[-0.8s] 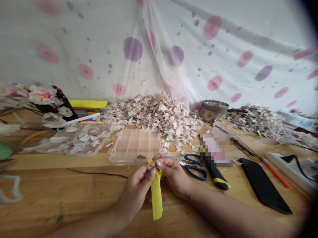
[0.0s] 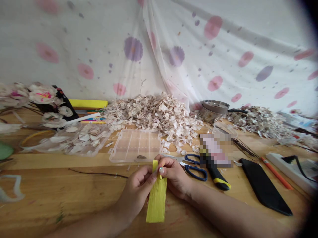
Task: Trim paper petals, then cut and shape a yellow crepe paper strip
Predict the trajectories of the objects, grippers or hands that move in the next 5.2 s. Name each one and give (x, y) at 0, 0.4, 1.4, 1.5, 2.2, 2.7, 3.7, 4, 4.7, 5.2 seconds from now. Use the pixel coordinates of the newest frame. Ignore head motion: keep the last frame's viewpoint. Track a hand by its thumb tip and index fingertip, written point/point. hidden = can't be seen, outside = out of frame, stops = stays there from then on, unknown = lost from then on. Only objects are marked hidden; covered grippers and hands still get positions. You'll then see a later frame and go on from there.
yellow crepe paper strip: (158, 195) (158, 192) (157, 193) (157, 193) (157, 193) (157, 193) (157, 193) (154, 182) (154, 187) (154, 188)
left hand: (161, 172)/(162, 176) (160, 170)/(159, 175) (158, 170)/(158, 178) (158, 171)/(158, 178) (159, 170)/(158, 177) (159, 171)/(159, 177) (159, 171)/(159, 178) (149, 164)/(151, 163) (152, 165)/(155, 166) (153, 167)/(156, 167)
right hand: (159, 171)/(160, 169) (160, 165)/(161, 169) (161, 162)/(158, 162) (160, 162)/(161, 166) (162, 164)/(160, 167) (163, 164)/(158, 164) (163, 163)/(161, 166) (159, 158)/(155, 163) (156, 168)/(156, 162) (157, 170)/(155, 162)

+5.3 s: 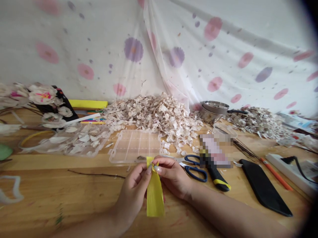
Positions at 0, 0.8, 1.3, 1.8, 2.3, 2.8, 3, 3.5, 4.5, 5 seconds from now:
yellow crepe paper strip: (155, 190) (156, 189) (154, 189) (153, 191) (154, 192) (159, 193) (160, 193) (161, 189) (153, 191) (153, 190)
right hand: (157, 171)/(155, 164) (160, 170)/(155, 166) (158, 170)/(154, 165) (157, 174)/(154, 168) (157, 172)/(154, 169) (157, 172)/(156, 170) (158, 171)/(156, 171) (159, 168)/(155, 169) (156, 172)/(154, 166) (156, 171)/(152, 166)

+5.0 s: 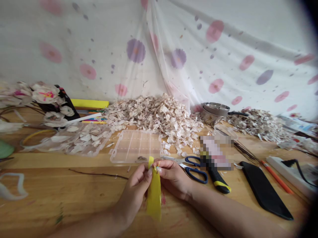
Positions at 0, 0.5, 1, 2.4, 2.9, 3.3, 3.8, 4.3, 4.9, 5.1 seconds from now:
yellow crepe paper strip: (154, 190) (154, 191) (158, 191) (166, 186) (162, 191) (165, 191) stops
left hand: (157, 168)/(159, 171) (160, 170)/(159, 171) (162, 171)/(163, 169) (161, 171)/(162, 177) (158, 172)/(160, 179) (162, 172)/(161, 181) (162, 175)/(161, 183) (163, 177)/(159, 186) (163, 176)/(161, 184) (163, 175)/(160, 183)
right hand: (157, 171)/(154, 167) (157, 172)/(155, 166) (159, 171)/(158, 169) (158, 165)/(155, 168) (159, 170)/(156, 168) (158, 169)/(159, 171) (158, 169)/(161, 172) (159, 167)/(162, 172) (159, 165)/(159, 174) (158, 165)/(158, 175)

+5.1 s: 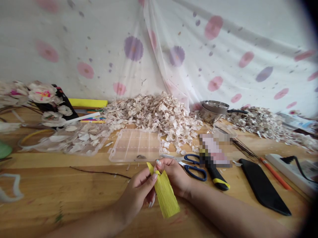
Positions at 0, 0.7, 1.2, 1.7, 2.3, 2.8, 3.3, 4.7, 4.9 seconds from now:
yellow crepe paper strip: (164, 191) (165, 190) (165, 192) (167, 192) (162, 189) (157, 193) (157, 193) stops
left hand: (161, 174)/(159, 181) (161, 174)/(160, 182) (162, 174)/(160, 183) (163, 177)/(161, 187) (159, 172)/(159, 180) (156, 172)/(156, 180) (155, 172)/(159, 177) (152, 172)/(157, 177) (152, 171)/(158, 174)
right hand: (157, 163)/(157, 173) (158, 162)/(157, 170) (157, 161)/(158, 170) (156, 162)/(158, 171) (157, 166)/(155, 168) (157, 164)/(156, 167) (154, 170)/(154, 167) (157, 171)/(152, 168) (156, 170)/(152, 164)

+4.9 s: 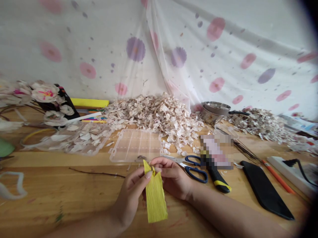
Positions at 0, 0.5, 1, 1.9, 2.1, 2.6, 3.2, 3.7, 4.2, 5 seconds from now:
yellow crepe paper strip: (156, 193) (157, 188) (153, 185) (150, 189) (152, 188) (152, 186) (152, 188) (153, 189) stops
left hand: (153, 172)/(159, 175) (157, 170)/(161, 176) (155, 168)/(157, 170) (155, 169)/(157, 171) (156, 169)/(156, 174) (155, 167)/(156, 167) (156, 168)/(159, 168) (157, 170)/(158, 175) (158, 169)/(159, 170) (158, 170)/(157, 179)
right hand: (157, 171)/(153, 165) (161, 166)/(158, 164) (159, 163)/(157, 164) (153, 170)/(151, 167) (155, 169)/(152, 167) (153, 173)/(153, 167) (155, 173)/(155, 168) (155, 174)/(155, 169) (155, 175)/(157, 170) (155, 171)/(156, 168)

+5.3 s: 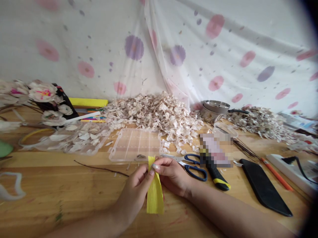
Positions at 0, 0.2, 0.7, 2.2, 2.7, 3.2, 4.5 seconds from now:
left hand: (157, 168)/(157, 177) (157, 169)/(157, 178) (156, 169)/(154, 179) (157, 167)/(158, 169) (154, 167)/(156, 168) (156, 165)/(156, 173) (160, 171)/(158, 176)
right hand: (155, 168)/(155, 167) (155, 166)/(154, 167) (156, 169)/(158, 168) (157, 164)/(155, 166) (155, 165)/(154, 168) (157, 161)/(157, 167) (157, 163)/(163, 170)

